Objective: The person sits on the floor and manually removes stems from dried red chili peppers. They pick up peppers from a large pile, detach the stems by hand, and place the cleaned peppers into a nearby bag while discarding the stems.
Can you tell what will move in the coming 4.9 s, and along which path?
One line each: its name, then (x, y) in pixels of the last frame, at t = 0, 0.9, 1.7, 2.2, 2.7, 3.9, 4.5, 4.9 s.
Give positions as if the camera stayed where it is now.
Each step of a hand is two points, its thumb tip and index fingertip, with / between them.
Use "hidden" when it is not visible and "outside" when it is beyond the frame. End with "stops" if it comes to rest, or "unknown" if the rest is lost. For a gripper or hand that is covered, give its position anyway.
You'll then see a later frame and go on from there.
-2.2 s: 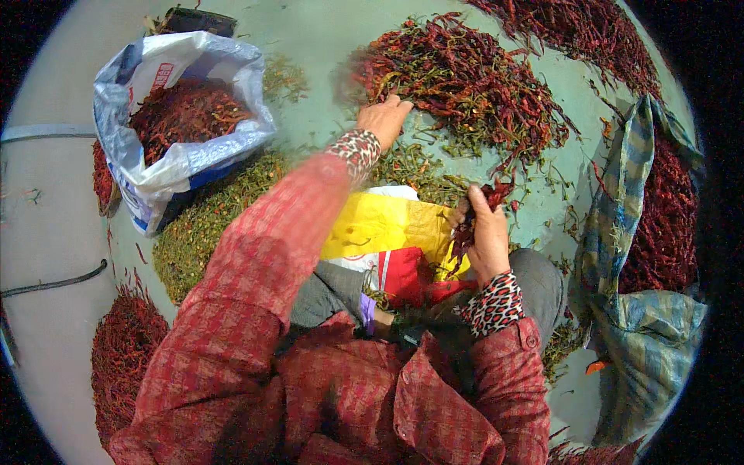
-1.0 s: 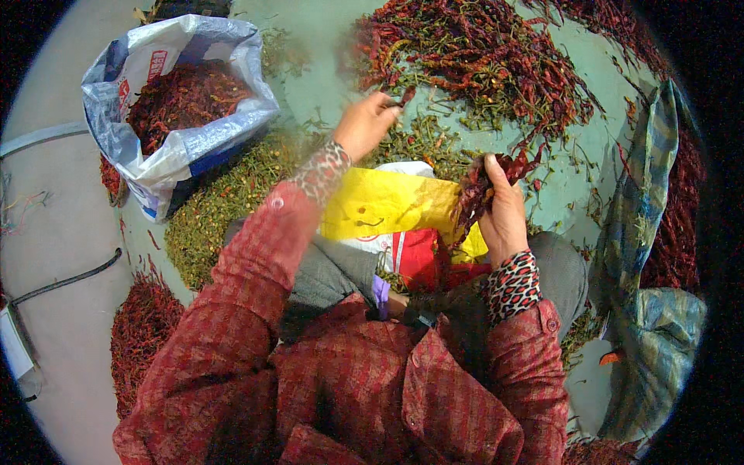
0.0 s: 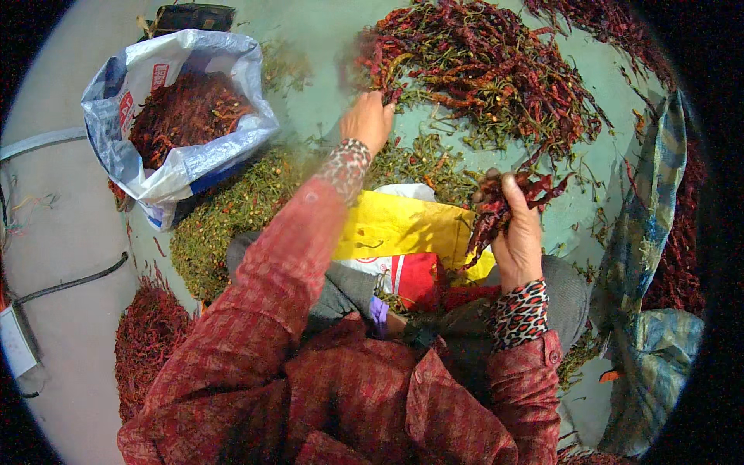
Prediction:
bunch of dried red chili peppers: (500, 202) (469, 203) (476, 207) (484, 215) (466, 210) (488, 203) (477, 201) (472, 199)
left hand: (392, 111)/(381, 101) (415, 182)/(420, 187) (435, 215)/(441, 217) (424, 185)/(428, 193) (434, 220)/(437, 221) (400, 134)/(401, 135) (382, 78)/(382, 71) (350, 95)/(343, 89)
right hand: (510, 179)/(501, 177) (453, 194)/(452, 190) (464, 189)/(460, 188) (473, 192)/(471, 189) (443, 211)/(443, 205) (487, 178)/(482, 179) (467, 188)/(465, 183) (457, 183)/(451, 176)

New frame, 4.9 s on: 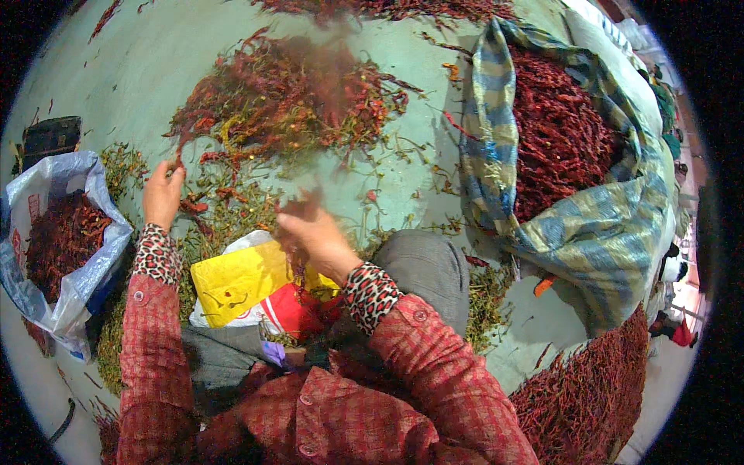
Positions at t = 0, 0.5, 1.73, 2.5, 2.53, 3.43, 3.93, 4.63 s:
bunch of dried red chili peppers: (299, 221) (292, 226) (317, 205) (279, 236) (277, 234) (297, 224) (301, 215) (293, 222)
left hand: (177, 174)/(171, 170) (271, 243)/(265, 228) (222, 192)/(214, 189) (254, 253)/(247, 213) (257, 257)/(249, 213) (189, 219)/(193, 205) (197, 221)/(190, 211) (214, 225)/(214, 219)
right hand: (278, 214)/(274, 210) (273, 232)/(274, 226) (299, 196)/(301, 193) (260, 248)/(259, 238) (260, 249)/(259, 241) (278, 220)/(280, 221) (284, 213)/(284, 212) (275, 224)/(276, 224)

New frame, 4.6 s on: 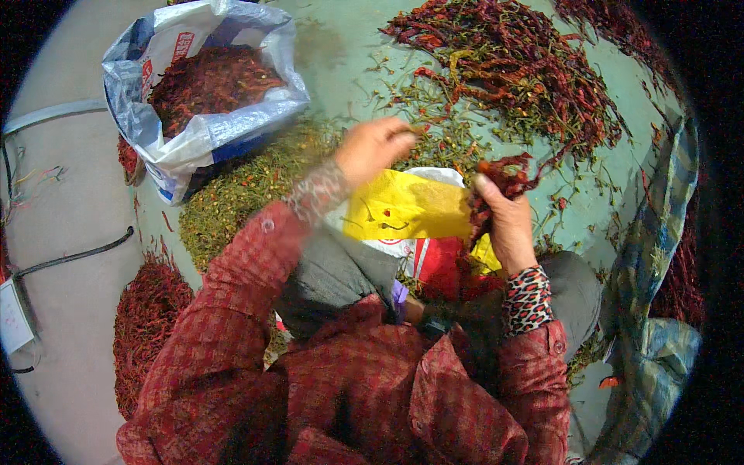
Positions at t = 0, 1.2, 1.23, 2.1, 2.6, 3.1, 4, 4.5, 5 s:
bunch of dried red chili peppers: (498, 186) (517, 183) (521, 181) (476, 199) (512, 189) (525, 181) (494, 182) (525, 181) (514, 184)
left hand: (411, 144)/(409, 139) (414, 119)/(412, 113) (410, 113)/(408, 104) (442, 193)/(448, 180) (470, 192)/(472, 190) (424, 107)/(419, 101) (463, 154)/(465, 152) (404, 110)/(402, 100) (402, 109)/(394, 97)
right hand: (482, 179)/(478, 178) (509, 172)/(507, 168) (508, 172)/(506, 168) (457, 202)/(464, 184) (507, 168)/(506, 166) (520, 167)/(513, 163) (482, 183)/(480, 175) (506, 181)/(507, 174) (500, 176)/(498, 173)

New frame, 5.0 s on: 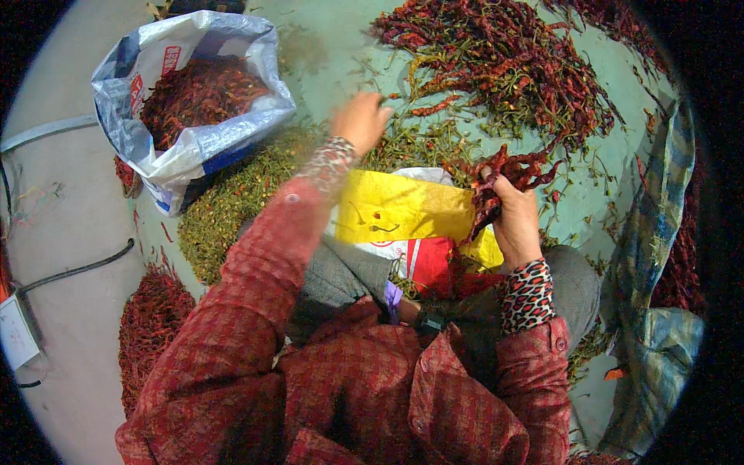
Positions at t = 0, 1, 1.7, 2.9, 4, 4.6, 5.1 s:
bunch of dried red chili peppers: (505, 180) (515, 191) (493, 182) (523, 180) (484, 266) (390, 116) hidden
left hand: (389, 111)/(381, 99) (386, 141)/(404, 154) (419, 168)/(417, 160) (331, 135)/(328, 133) (429, 266)/(428, 255) (402, 232)/(405, 222) (408, 231)/(414, 228)
right hand: (489, 174)/(487, 171) (509, 172)/(500, 165) (479, 179)/(476, 176) (516, 164)/(512, 158) (476, 254)/(471, 242) (378, 103)/(365, 102) (216, 69)/(223, 72)

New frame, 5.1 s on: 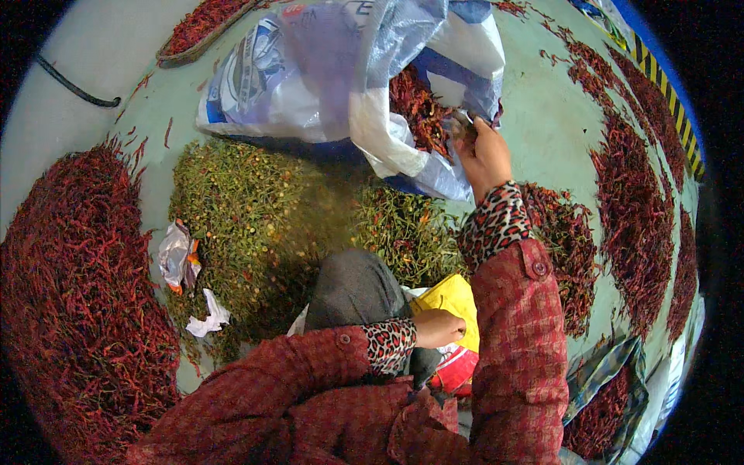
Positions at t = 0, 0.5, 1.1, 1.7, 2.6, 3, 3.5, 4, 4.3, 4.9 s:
white and blue woven sack: (372, 91) (366, 109) (364, 136) (364, 136) (356, 133) (377, 109) (367, 85) stops
left hand: (457, 335)/(454, 333) (459, 339)/(454, 335) (462, 348)/(459, 343) (462, 359)/(476, 357) (450, 380)/(450, 377) (448, 357)/(443, 356) (443, 339)/(443, 334) (526, 245)/(527, 238) (519, 208)/(518, 201) (498, 319)/(497, 308)
right hand: (469, 116)/(463, 120) (483, 137)/(481, 139) (498, 274)/(518, 268) (383, 226)/(394, 205) (452, 164)/(459, 154) (443, 220)/(447, 204) (533, 281)/(541, 267) (518, 317)/(526, 302) (510, 333)/(515, 321) (514, 319)/(512, 312)

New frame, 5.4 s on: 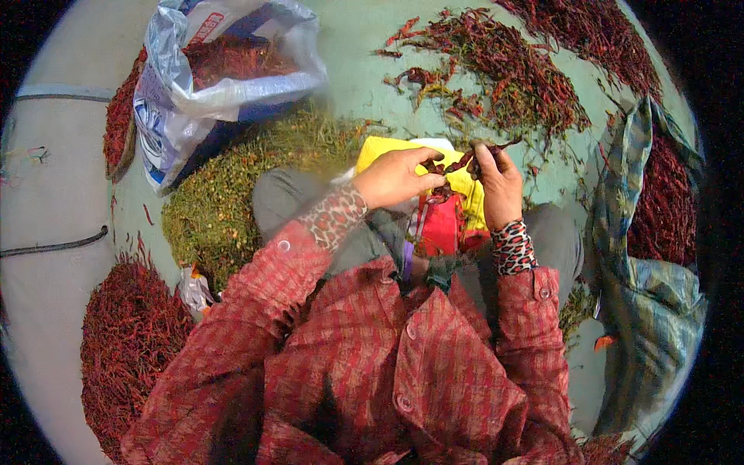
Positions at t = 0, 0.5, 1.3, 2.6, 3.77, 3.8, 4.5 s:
small bunch of dried red chili peppers: (467, 162) (455, 199) (440, 215) (492, 211) (532, 152) (531, 152) (490, 153)
left hand: (437, 179)/(436, 161) (438, 214)/(450, 200) (435, 216)/(437, 210) (468, 258)/(462, 250) (454, 103)/(452, 92) (453, 102)/(450, 92) (481, 139)/(484, 134)
right hand: (481, 147)/(473, 145) (475, 199)/(461, 187) (434, 234)/(432, 219) (497, 194)/(490, 203) (529, 136)/(527, 145) (528, 137)/(527, 147) (491, 138)/(478, 144)

